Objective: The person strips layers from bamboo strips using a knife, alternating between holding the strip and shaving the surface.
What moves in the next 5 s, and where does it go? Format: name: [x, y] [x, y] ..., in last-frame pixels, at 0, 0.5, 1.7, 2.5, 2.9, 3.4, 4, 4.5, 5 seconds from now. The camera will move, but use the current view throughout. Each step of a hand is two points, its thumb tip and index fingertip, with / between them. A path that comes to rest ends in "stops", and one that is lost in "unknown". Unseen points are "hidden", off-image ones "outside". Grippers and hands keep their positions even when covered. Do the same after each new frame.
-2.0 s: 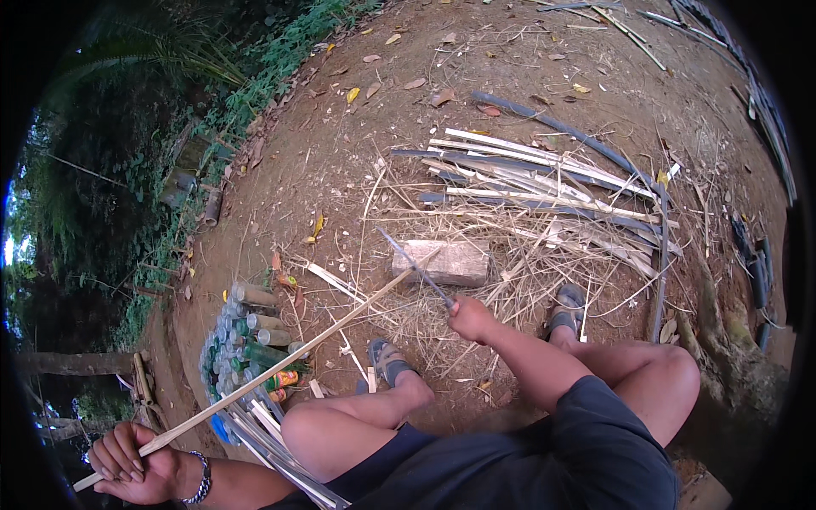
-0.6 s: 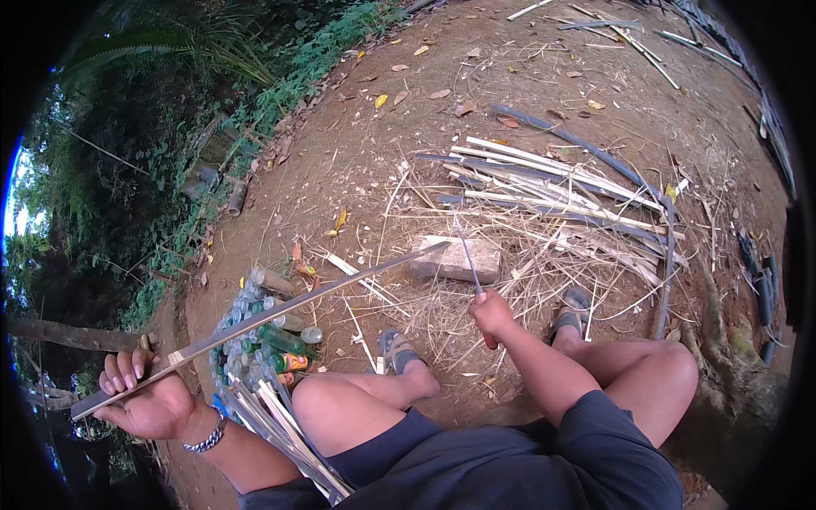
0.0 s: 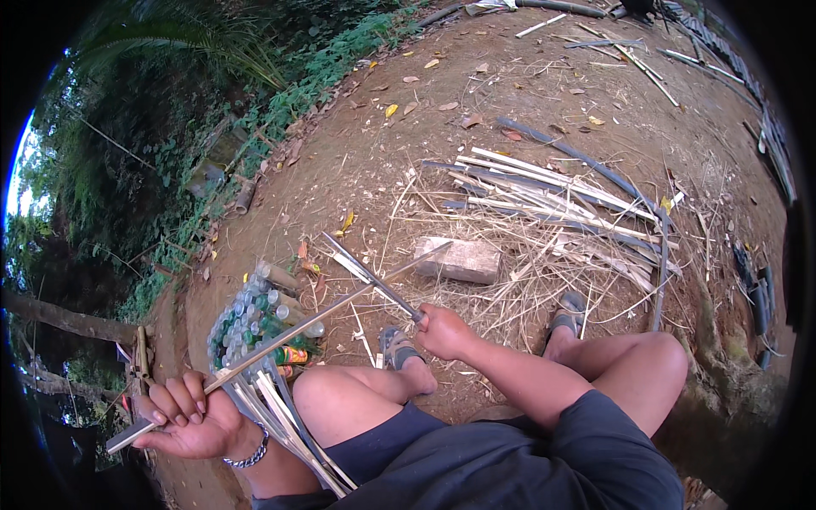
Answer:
long knife with red-brown handle: [381, 284] [386, 283] [467, 265] [374, 270] [455, 263] [407, 253] [429, 255] [461, 260] [346, 294]
thin shaved bamboo strip: [291, 334] [305, 319] [317, 289] [306, 304] [305, 295] [310, 288] [313, 283] [308, 288] [306, 307]
left hand: [135, 443]/[163, 421] [133, 441]/[159, 421] [93, 374]/[126, 359] [124, 399]/[147, 386] [110, 376]/[135, 367] [97, 357]/[123, 352] [93, 338]/[118, 337] [99, 351]/[118, 336] [115, 390]/[145, 382]
right hand: [417, 335]/[420, 328] [424, 333]/[425, 321] [471, 285]/[476, 288] [408, 309]/[409, 303] [464, 292]/[468, 289] [434, 285]/[434, 280] [457, 288]/[458, 284] [466, 281]/[472, 284] [399, 323]/[402, 317]

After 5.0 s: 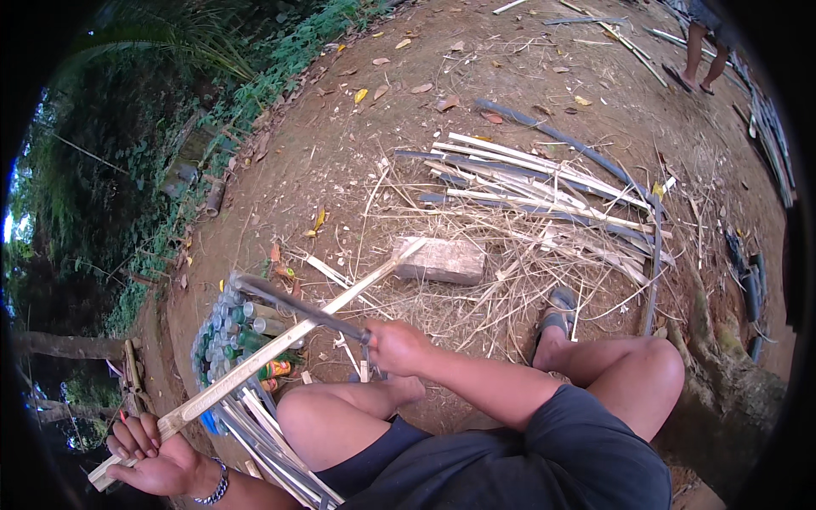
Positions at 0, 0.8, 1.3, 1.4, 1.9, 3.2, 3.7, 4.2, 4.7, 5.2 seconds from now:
long knife with red-brown handle: [319, 316] [365, 285] [427, 253] [413, 254] [439, 258] [479, 281] [489, 275] [470, 251] [418, 227] [479, 213]
thin shaved bamboo strip: [274, 347] [281, 328] [287, 320] [286, 321] [281, 323] [213, 406] [268, 490] [260, 449] hidden hidden
left hand: [106, 466]/[129, 454] [88, 436]/[113, 436] [83, 426]/[110, 429] [84, 427]/[110, 430] [82, 427]/[110, 431] outside/[166, 500] outside [286, 486]/[296, 483] [574, 503]/[585, 466] [624, 485]/[617, 479]
right hand: [379, 345]/[382, 336] [420, 306]/[421, 300] [439, 283]/[441, 282] [437, 283]/[440, 282] [452, 283]/[456, 281] [475, 300]/[477, 305] [492, 291]/[491, 303] [483, 272]/[487, 282] [459, 262]/[470, 252] [516, 257]/[523, 251]

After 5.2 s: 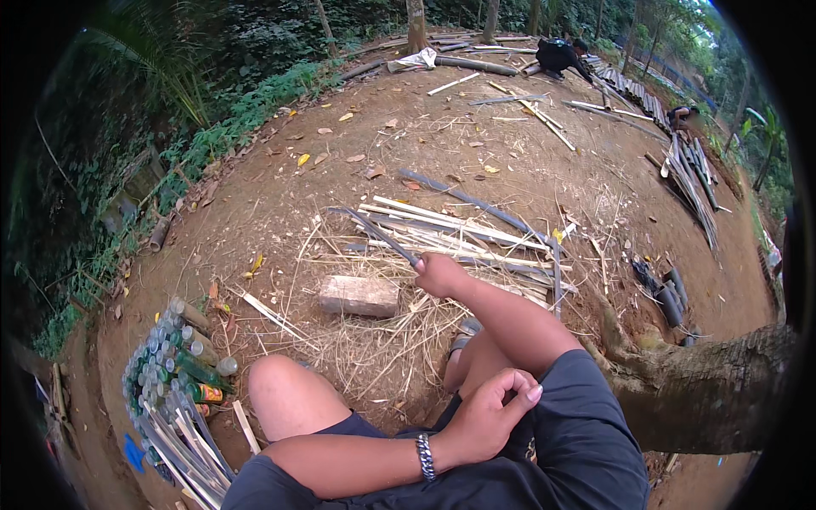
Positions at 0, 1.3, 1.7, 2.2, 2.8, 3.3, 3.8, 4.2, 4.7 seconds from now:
long knife with red-brown handle: [389, 241] [304, 130] [310, 145] [358, 179] [546, 267] [528, 294] [525, 287] [528, 298] [523, 298]
left hand: [538, 396]/[532, 401] outside outside [519, 392]/[574, 461] [411, 355]/[400, 344] [459, 283]/[454, 262] [442, 259]/[438, 257] [398, 256]/[395, 249] [391, 240]/[393, 233]
right hand: [417, 271]/[423, 270] [340, 169]/[338, 164] [357, 175]/[352, 172] [400, 208]/[406, 202] [538, 304]/[546, 301] [512, 321]/[514, 324] [510, 318]/[515, 319] [512, 324]/[517, 326] [507, 325]/[513, 327]

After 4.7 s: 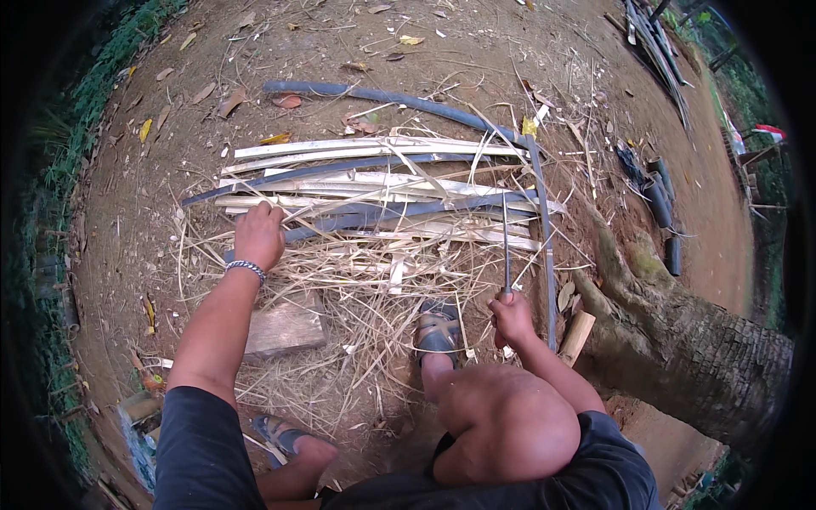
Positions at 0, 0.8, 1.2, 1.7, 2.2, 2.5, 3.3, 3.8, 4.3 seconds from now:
long knife with red-brown handle: [506, 255] [540, 251] [630, 198] [287, 501] [233, 461] [164, 438] [154, 451] [161, 398] [227, 500]
dark-skinned bamboo strip with node: [389, 212] [308, 276] [198, 244] [131, 130] [192, 214] [167, 198] hidden outside outside
left hand: [275, 229]/[275, 215] [193, 390]/[195, 400] [211, 481]/[225, 476] [288, 491]/[298, 478] [316, 479]/[301, 476] [317, 470]/[307, 466] unknown
right hand: [489, 302]/[498, 304] [500, 286]/[510, 290] [560, 273]/[569, 267] outside/[271, 477] [266, 501]/[262, 489] [263, 503]/[260, 487] [263, 487]/[254, 464] [261, 422]/[250, 405] outside/[303, 508]

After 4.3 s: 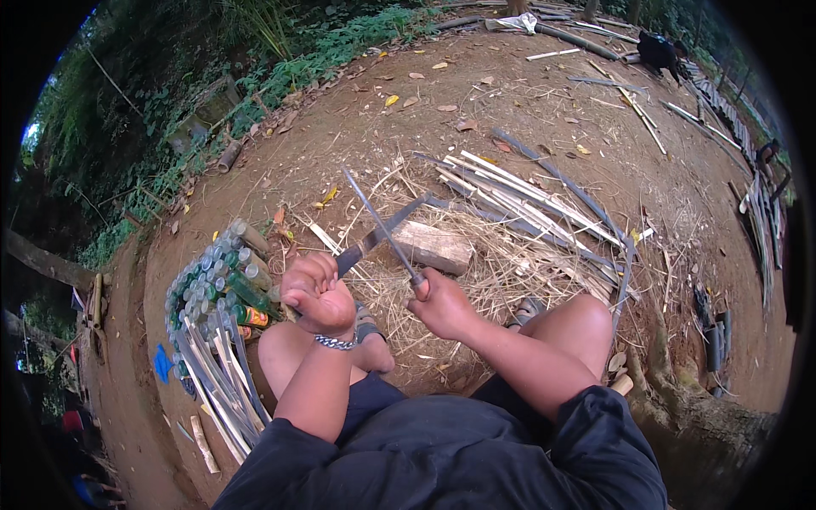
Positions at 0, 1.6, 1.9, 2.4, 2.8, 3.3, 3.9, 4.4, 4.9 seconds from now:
long knife with red-brown handle: [389, 236] [355, 252] [393, 241] [471, 245] [469, 257] [454, 258] [402, 242] [437, 243] [416, 237]
dark-skinned bamboo strip with node: [363, 246] [382, 237] [373, 230] [322, 238] [319, 278] [306, 266] [307, 274] [314, 266] [312, 273]
left hand: [281, 300]/[313, 294] [291, 302]/[326, 303] [275, 288]/[310, 290] [188, 298]/[222, 284] [89, 343]/[121, 317] [87, 337]/[122, 309] [77, 347]/[113, 329] [76, 319]/[112, 311] [78, 325]/[113, 315]
right hand: [407, 303]/[419, 289] [388, 313]/[393, 302] [400, 296]/[406, 290] [446, 274]/[453, 274] [459, 290]/[469, 288] [453, 296]/[460, 290] [426, 276]/[428, 275] [440, 267]/[442, 266] [430, 269]/[432, 265]

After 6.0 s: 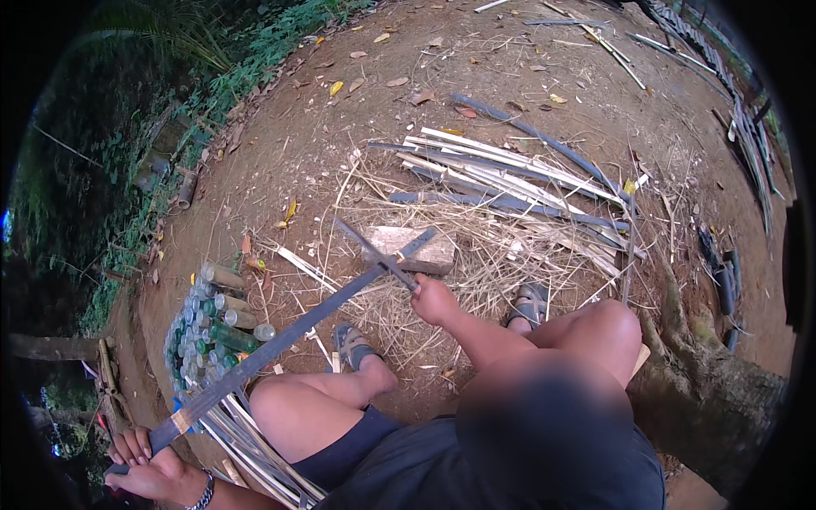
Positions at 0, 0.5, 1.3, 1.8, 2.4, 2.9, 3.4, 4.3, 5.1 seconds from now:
long knife with red-brown handle: [384, 260] [410, 247] [472, 260] [335, 294] [289, 337] [280, 330] [330, 310] [387, 269] [361, 263]
dark-skinned bamboo strip with node: [287, 337] [287, 344] [269, 347] [253, 382] [249, 428] [240, 425] [250, 374] [254, 365] [267, 329]
left hand: [104, 483]/[123, 465] [102, 498]/[123, 477] [100, 467]/[107, 441] [107, 495]/[116, 474] outside unknown
right hand: [416, 292]/[417, 286] [423, 281]/[426, 276] [469, 285]/[473, 285] [384, 341]/[389, 333] [364, 376]/[363, 366] [364, 369]/[365, 356] [392, 339]/[392, 329] [423, 311]/[426, 306] [403, 297]/[403, 290]

